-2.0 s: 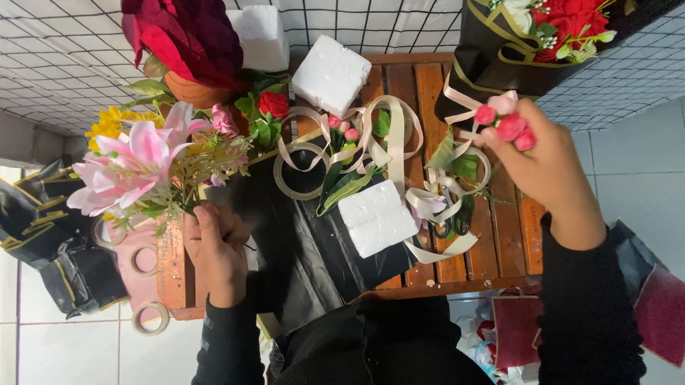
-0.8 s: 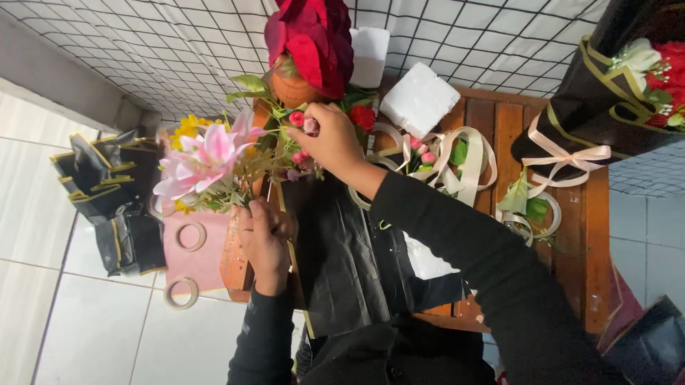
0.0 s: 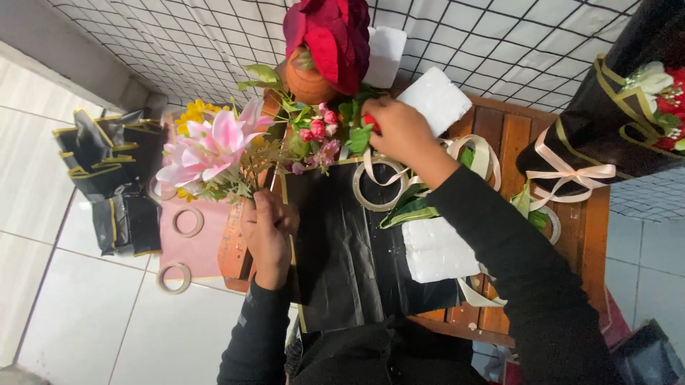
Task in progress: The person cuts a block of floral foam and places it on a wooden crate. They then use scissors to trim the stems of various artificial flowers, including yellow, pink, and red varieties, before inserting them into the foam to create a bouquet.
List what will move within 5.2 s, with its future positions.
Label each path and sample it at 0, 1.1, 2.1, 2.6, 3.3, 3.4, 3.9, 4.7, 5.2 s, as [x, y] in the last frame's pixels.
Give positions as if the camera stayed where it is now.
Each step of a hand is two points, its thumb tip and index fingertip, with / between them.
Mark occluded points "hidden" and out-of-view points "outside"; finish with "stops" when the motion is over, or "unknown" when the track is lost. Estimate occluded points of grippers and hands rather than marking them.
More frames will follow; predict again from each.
pink lily and yellow flower bouquet: [217, 153] [186, 159] [205, 156] [219, 154] [215, 155] [215, 153] [208, 157] [205, 152] [203, 151]
red rose stem: [370, 121] [426, 137] [330, 104] stops
pink rosebud sprig: hidden hidden hidden [422, 147] [474, 166] [495, 172] [540, 220] [366, 146] [329, 111]
left hand: [256, 192]/[267, 210] [227, 195]/[243, 215] [243, 193]/[257, 212] [253, 195]/[266, 214] [251, 194]/[262, 209] [253, 194]/[263, 211] [245, 199]/[258, 214] [243, 190]/[252, 207] [239, 190]/[250, 207]
right hand: [372, 133]/[364, 116] [409, 139]/[404, 137] [369, 137]/[345, 122] [436, 157]/[429, 162] [484, 169]/[490, 174] [508, 171]/[511, 180] [534, 205]/[531, 225] [344, 147]/[352, 141] [329, 118]/[318, 93]

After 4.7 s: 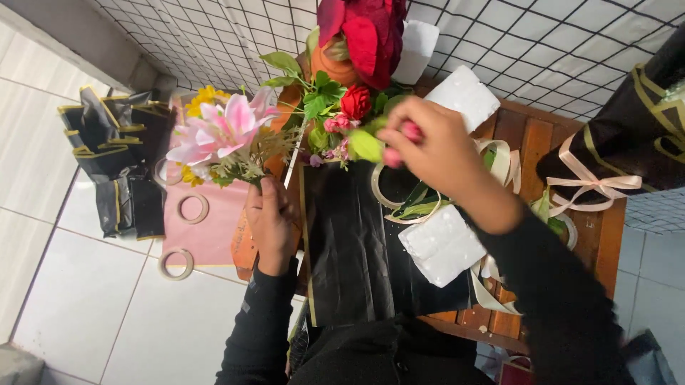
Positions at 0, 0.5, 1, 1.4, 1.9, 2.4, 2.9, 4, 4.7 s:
pink lily and yellow flower bouquet: [227, 139] [226, 138] [241, 135] [286, 144] [293, 145] [268, 140] [269, 135] [173, 162] [220, 138]
pink rosebud sprig: [394, 143] [354, 104] [348, 110] stops
single pink bud stem: hidden hidden hidden hidden hidden [478, 200] [542, 212] [468, 179] [463, 187]
left hand: [263, 180]/[271, 198] [259, 180]/[269, 199] [275, 187]/[291, 213] [311, 195]/[318, 207] [318, 195]/[326, 208] [299, 190]/[309, 203] [301, 183]/[310, 198] [219, 205]/[234, 227] [262, 188]/[277, 205]
right hand: [375, 143]/[384, 138] [356, 112]/[347, 85] [510, 170]/[498, 157] [517, 270]/[514, 225] [514, 215]/[510, 214] [488, 215]/[491, 209] [578, 198]/[573, 194] [455, 155]/[449, 153] [462, 156]/[451, 158]

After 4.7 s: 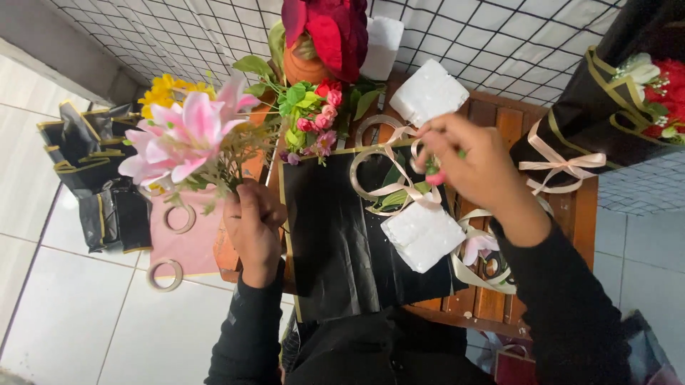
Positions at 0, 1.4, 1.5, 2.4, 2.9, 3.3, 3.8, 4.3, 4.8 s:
pink lily and yellow flower bouquet: [195, 137] [176, 155] [182, 153] [224, 143] [228, 147] [248, 137] [294, 131] [288, 126] [258, 127]
single pink bud stem: [433, 171] [336, 101] [336, 101] [336, 101] [336, 101] [336, 101] hidden hidden hidden
long green leaf sprig: [400, 194] [400, 194] [388, 203] [511, 159] [459, 164] [597, 209] [571, 241] [606, 240] [514, 128]
thin pink satin ribbon: [405, 171] [405, 171] [403, 136] [480, 151] [444, 160] [580, 242] [560, 229] [548, 205] [548, 205]
wide cream ribbon: [471, 267] [471, 267] [471, 267] [505, 222] [481, 227] [535, 225] [504, 231] stops
left hand: [239, 184]/[256, 201] [219, 198]/[234, 214] [224, 197]/[238, 214] [267, 190]/[280, 203] [269, 196]/[280, 212] [288, 188]/[297, 205] [321, 184]/[325, 202] [311, 180]/[315, 194] [291, 180]/[299, 193]
right hand: [428, 139]/[419, 143] [359, 182]/[355, 154] [372, 197]/[368, 161] [561, 166]/[554, 160] [473, 158]/[475, 138] [587, 214]/[574, 190] [581, 229]/[567, 223] [648, 233]/[639, 229] [524, 137]/[526, 122]

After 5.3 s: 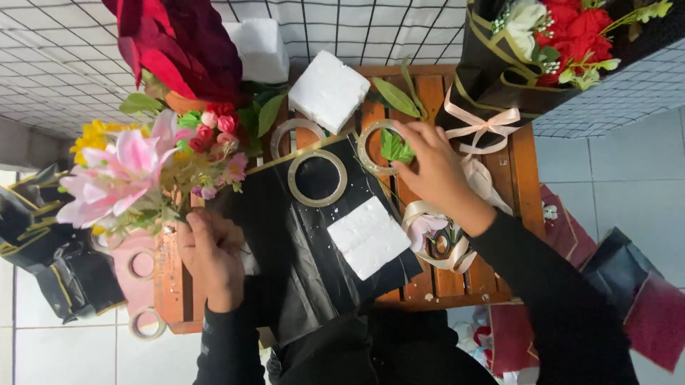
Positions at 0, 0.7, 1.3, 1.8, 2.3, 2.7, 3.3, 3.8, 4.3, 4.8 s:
pink lily and yellow flower bouquet: [134, 180] [154, 169] [192, 162] [169, 173] [158, 181] [143, 189] [145, 183] [173, 172] [179, 170] [125, 190]
small bright green leaf sprig: [395, 147] [380, 83] stops
broad green leaf sprig: [448, 176] [448, 176] [440, 158] [430, 155] [446, 92] [403, 50] [375, 62] stops
wide cream ribbon: [420, 212] [420, 212] [420, 212] [420, 212] [420, 212] [420, 212] [420, 212] [464, 204] [469, 187] [465, 189]
left hand: [190, 213]/[207, 225] [209, 210]/[221, 241] [238, 203]/[252, 220] [219, 214]/[236, 228] [212, 217]/[228, 239] [198, 227]/[213, 246] [200, 222]/[216, 235] [222, 217]/[236, 230] [225, 216]/[239, 230] [185, 233]/[203, 239]
right hand: [393, 164]/[394, 123] [437, 104]/[428, 77] [427, 194]/[422, 171] [444, 156]/[445, 155] [482, 111]/[475, 89] [418, 81]/[416, 58] [439, 179]/[422, 161] [500, 199]/[499, 193] [511, 210]/[523, 196] [438, 223]/[431, 222]

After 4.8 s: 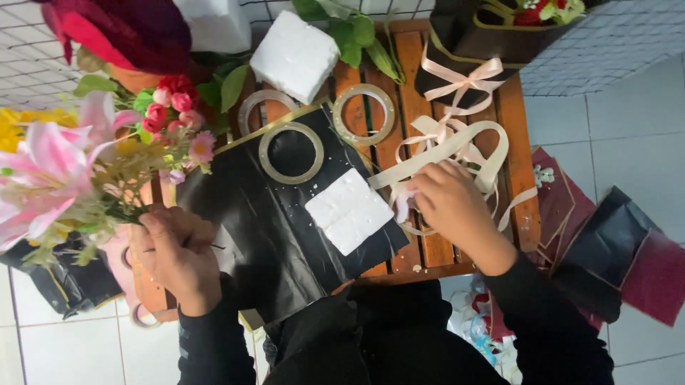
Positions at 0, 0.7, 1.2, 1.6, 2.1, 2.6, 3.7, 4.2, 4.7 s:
pink lily and yellow flower bouquet: [70, 176] [6, 211] outside outside [4, 237] [41, 229] [158, 185] [163, 176] [166, 178]
single pink lily: [405, 201] [534, 98] [176, 96] [149, 102] [174, 101] [185, 85] stops
thin pink satin ribbon: [437, 134] [437, 134] [437, 134] [437, 134] [437, 134] [437, 134] [437, 134] [437, 134] [482, 176]
small yellow sprig with leaf: [455, 181] [455, 181] hidden hidden hidden hidden [456, 181] [512, 173] [579, 183]
left hand: [144, 218]/[167, 224] [97, 236]/[128, 249] [74, 266]/[106, 280] [67, 267]/[110, 282] [72, 261]/[112, 278] [106, 257]/[138, 276] [218, 226]/[235, 229] [221, 217]/[237, 236] [220, 217]/[239, 230]
right hand: [420, 192]/[412, 191] [550, 112]/[544, 89] [173, 104]/[166, 100] [139, 80]/[112, 93] [160, 76]/[149, 93] [235, 93]/[187, 96] [454, 191]/[462, 187] [519, 179]/[533, 190] [601, 146]/[564, 165]

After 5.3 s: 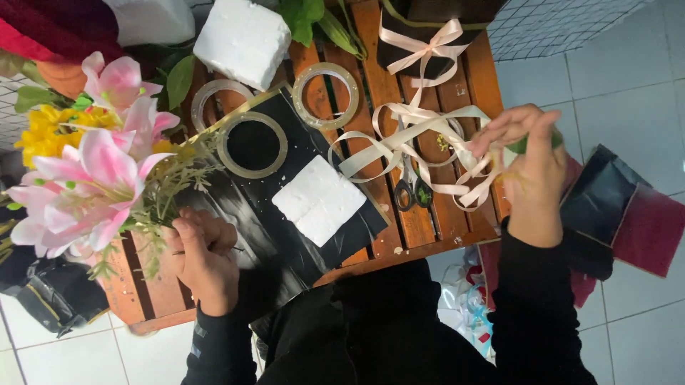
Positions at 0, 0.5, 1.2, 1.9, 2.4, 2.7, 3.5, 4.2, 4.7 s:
pink lily and yellow flower bouquet: [107, 184] [303, 158] [265, 151] [191, 170] [68, 214] [47, 215] [33, 226] outside outside
thin pink satin ribbon: [433, 139] [395, 128] [366, 181] stops
wide cream ribbon: [412, 137] [412, 137] [412, 137] [412, 137] [412, 137] [423, 124] [210, 227] stops
small yellow sprig with leaf: [519, 148] [397, 196] [363, 252] [445, 144] [488, 131] [525, 122] [475, 133] [214, 106] outside
left hand: [179, 219]/[199, 230] [346, 229]/[331, 218] [316, 209]/[315, 212] [256, 222]/[273, 199] [166, 235]/[186, 218] [151, 234]/[171, 221] [135, 241]/[161, 240] [66, 298]/[102, 307] [87, 287]/[116, 290]
right hand: [557, 119]/[496, 128] [446, 162]/[380, 165] [362, 224]/[311, 180] [443, 153]/[446, 139] [466, 139]/[460, 135] [501, 118]/[490, 122] [459, 113]/[451, 107] [175, 72]/[176, 102] outside/[256, 2]

